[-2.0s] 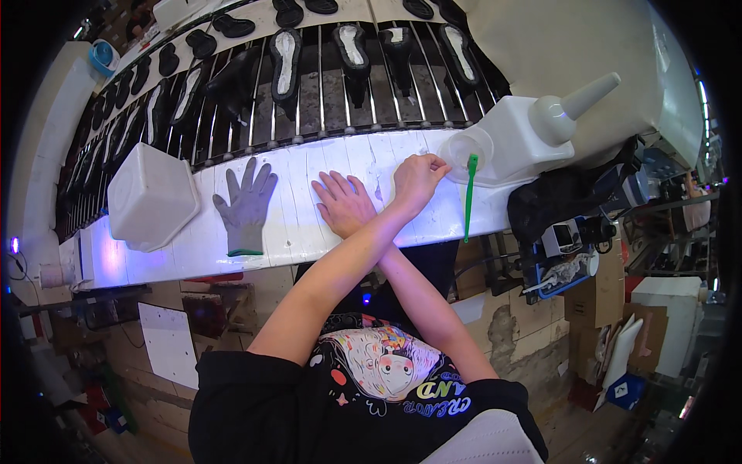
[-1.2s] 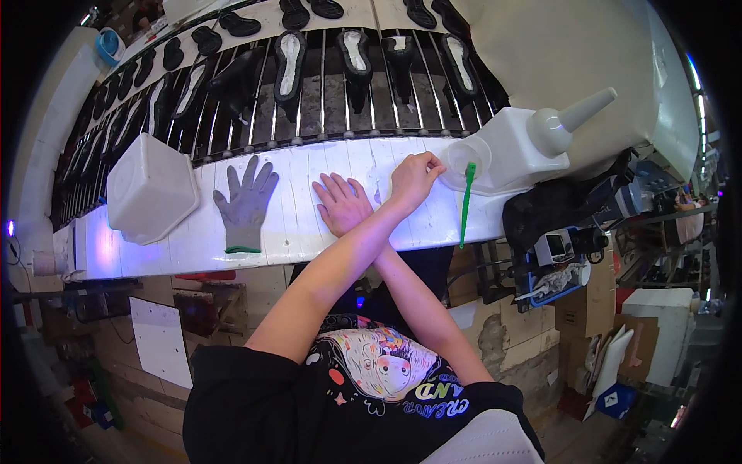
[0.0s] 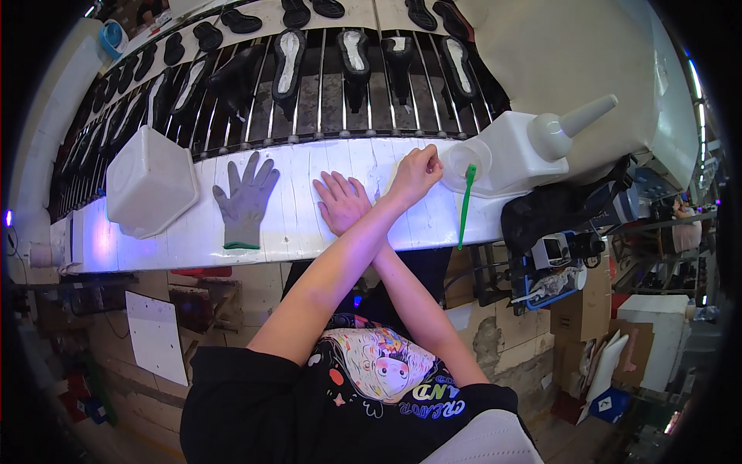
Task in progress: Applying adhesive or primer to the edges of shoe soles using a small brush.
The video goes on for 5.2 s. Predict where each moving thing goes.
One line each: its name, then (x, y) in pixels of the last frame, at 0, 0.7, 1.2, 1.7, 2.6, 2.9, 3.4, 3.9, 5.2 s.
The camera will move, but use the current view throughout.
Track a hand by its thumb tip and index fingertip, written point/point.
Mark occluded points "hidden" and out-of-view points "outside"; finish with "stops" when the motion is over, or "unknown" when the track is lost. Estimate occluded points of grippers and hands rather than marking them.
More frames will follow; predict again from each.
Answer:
left hand: (437, 168)/(433, 166) (445, 174)/(432, 149) (446, 169)/(441, 166) (446, 167)/(440, 168) (441, 169)/(435, 169) (439, 162)/(433, 161) (451, 172)/(446, 170) (456, 172)/(448, 161) (438, 172)/(434, 165)

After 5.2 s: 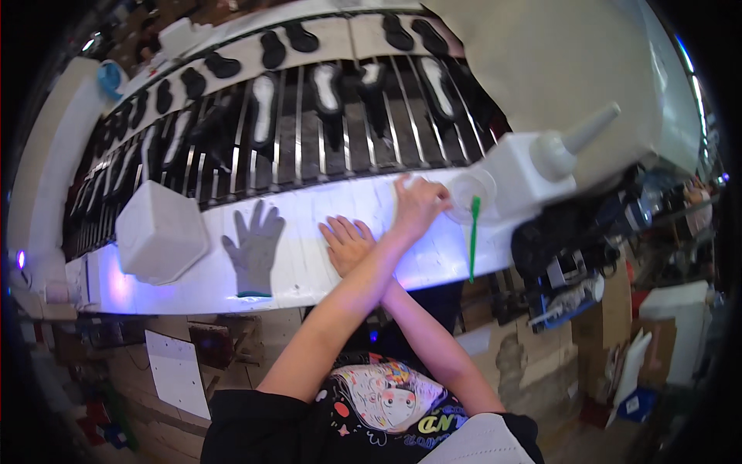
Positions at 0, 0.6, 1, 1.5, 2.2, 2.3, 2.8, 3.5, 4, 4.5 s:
left hand: (449, 206)/(444, 199) (456, 207)/(452, 203) (457, 203)/(453, 203) (456, 203)/(450, 201) (453, 191)/(445, 191) (454, 188)/(445, 191) (447, 183)/(451, 185) unknown

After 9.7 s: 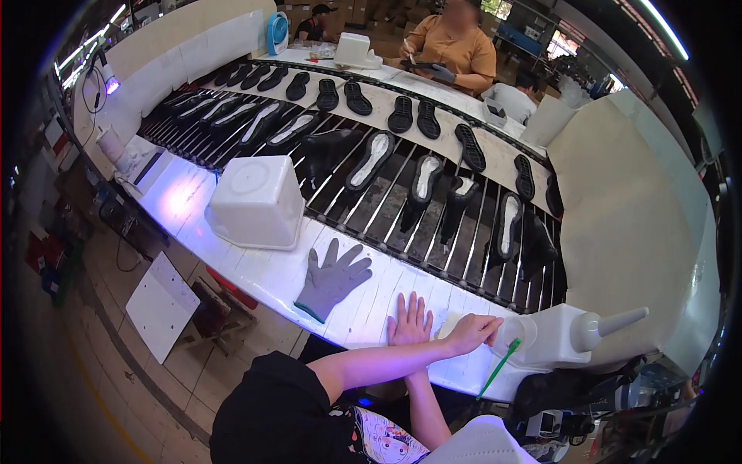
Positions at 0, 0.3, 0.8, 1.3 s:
left hand: (501, 321)/(493, 338) (495, 303)/(490, 320) (426, 240)/(429, 255) (439, 246)/(437, 259)
right hand: (391, 321)/(403, 297) (395, 323)/(406, 300) (447, 273)/(463, 259) (442, 216)/(464, 210)

